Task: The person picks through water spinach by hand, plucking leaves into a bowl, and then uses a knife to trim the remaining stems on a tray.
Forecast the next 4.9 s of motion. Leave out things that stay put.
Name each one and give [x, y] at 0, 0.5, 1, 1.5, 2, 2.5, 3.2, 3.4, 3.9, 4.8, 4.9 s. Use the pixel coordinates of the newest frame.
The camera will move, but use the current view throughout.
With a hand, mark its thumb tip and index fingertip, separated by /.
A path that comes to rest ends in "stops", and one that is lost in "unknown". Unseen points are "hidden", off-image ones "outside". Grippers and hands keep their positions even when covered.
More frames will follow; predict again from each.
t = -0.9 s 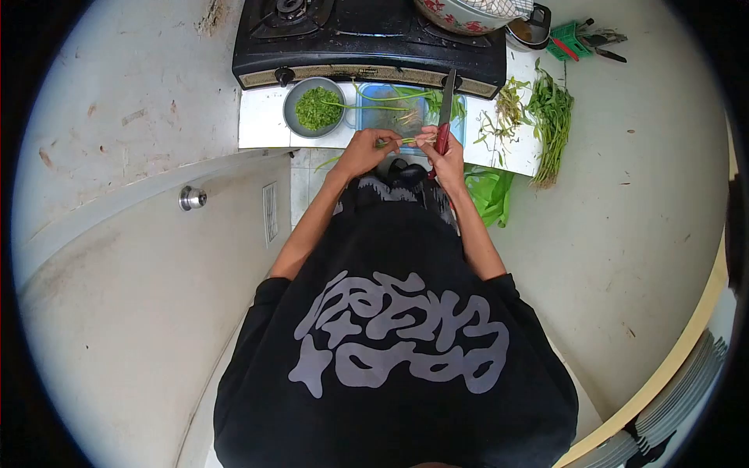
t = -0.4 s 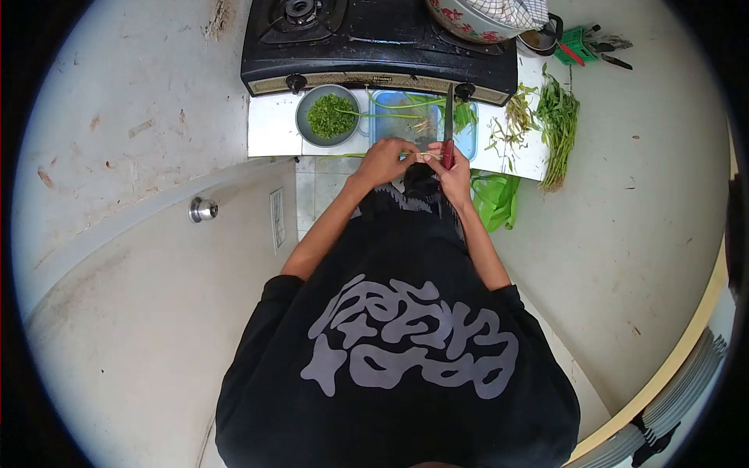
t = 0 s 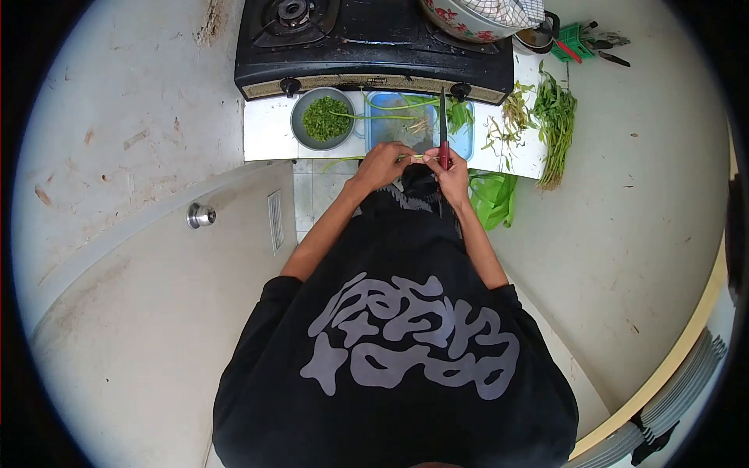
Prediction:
red-handled kitchen knife: [444, 133] [438, 143] [441, 137] [442, 136] [449, 138] [424, 161] [419, 167] [415, 164] [418, 164] [410, 154] [409, 154]
left hand: [411, 161]/[414, 156] [393, 152]/[394, 148] [405, 158]/[405, 157] [402, 157]/[402, 156] [400, 153]/[400, 152] stops
right hand: [425, 158]/[428, 155] [431, 160]/[431, 165] [420, 155]/[422, 149] [419, 151]/[423, 145] [436, 147]/[439, 154] [425, 174]/[425, 186] [422, 185]/[429, 193] [419, 180]/[428, 186] [422, 182]/[426, 189] [411, 172]/[419, 179] [411, 169]/[420, 177]

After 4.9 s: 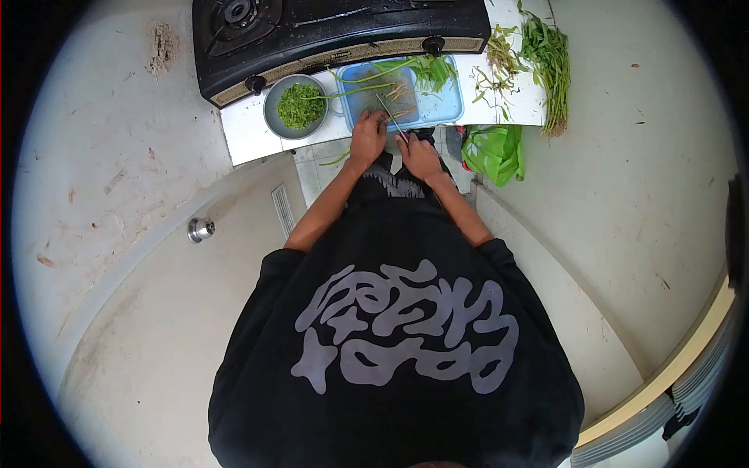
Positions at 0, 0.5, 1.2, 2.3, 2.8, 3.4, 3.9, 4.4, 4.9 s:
red-handled kitchen knife: [393, 122] [397, 123] [408, 113] [419, 114] [422, 112] [422, 113] [423, 115] [425, 115] [395, 114]
long water spinach stem: [363, 139] [341, 150] [341, 82] [348, 75] [331, 89] [325, 87] [336, 84] [343, 82] [335, 83]
left hand: [384, 124]/[386, 117] [368, 131]/[367, 127] [366, 79]/[369, 76] [373, 78]/[380, 70] [348, 91]/[357, 83] [341, 90]/[345, 86] [355, 76]/[358, 75] [372, 76]/[371, 70] [357, 104]/[355, 100]
right hand: [398, 138]/[410, 143] [404, 140]/[415, 147] [413, 132]/[420, 138] [421, 133]/[425, 144] [424, 131]/[427, 142] [424, 132]/[426, 142] [424, 133]/[427, 143] [426, 133]/[428, 142] [405, 134]/[410, 129]

